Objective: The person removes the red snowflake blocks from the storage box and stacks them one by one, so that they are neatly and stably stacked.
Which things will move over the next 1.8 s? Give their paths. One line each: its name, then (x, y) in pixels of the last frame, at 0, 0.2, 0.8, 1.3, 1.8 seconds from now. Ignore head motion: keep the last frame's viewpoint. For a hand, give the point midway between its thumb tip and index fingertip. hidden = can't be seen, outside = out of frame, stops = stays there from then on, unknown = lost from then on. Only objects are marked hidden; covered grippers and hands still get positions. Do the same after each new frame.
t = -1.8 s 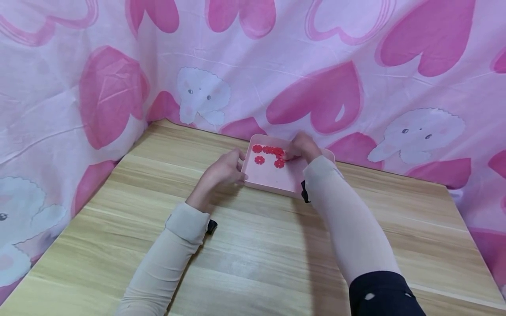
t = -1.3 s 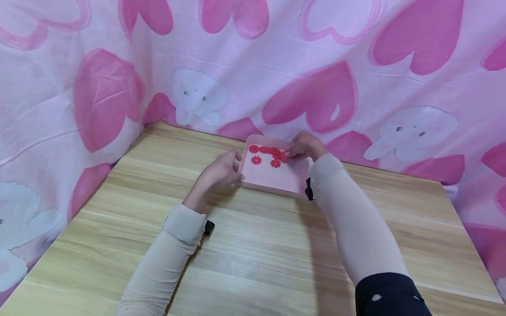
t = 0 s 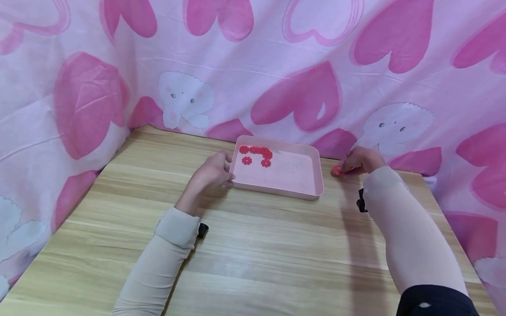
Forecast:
right hand: (342, 169) (344, 175) (341, 174) (331, 156) (306, 150)

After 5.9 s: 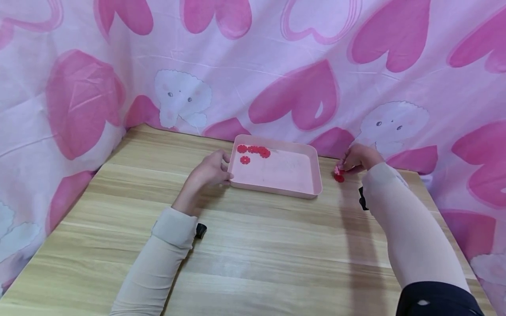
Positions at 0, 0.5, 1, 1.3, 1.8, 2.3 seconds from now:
right hand: (343, 169) (342, 177) (343, 176) (341, 176) (333, 167) (314, 152)

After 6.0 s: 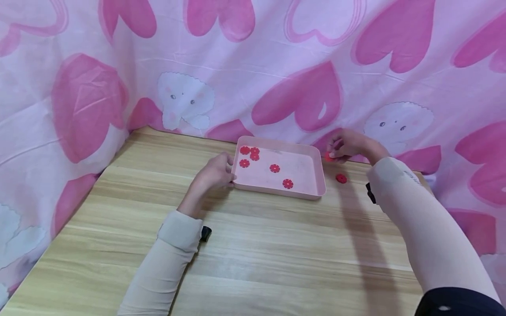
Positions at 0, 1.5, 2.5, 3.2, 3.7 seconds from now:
red snowflake block: (329, 157) (341, 177) (341, 178) hidden hidden
right hand: (331, 155) (342, 175) (320, 157) (287, 159) (271, 166)

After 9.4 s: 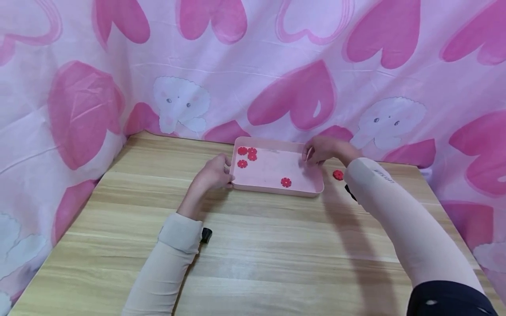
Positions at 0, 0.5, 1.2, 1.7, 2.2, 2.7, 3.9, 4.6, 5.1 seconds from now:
red snowflake block: (285, 183) (285, 183) (287, 181) (288, 179) (291, 175) (307, 166) (338, 173) stops
right hand: (307, 163) (290, 174) (286, 181) (288, 179) (293, 173) (309, 165) (343, 172) (341, 170) (331, 162)

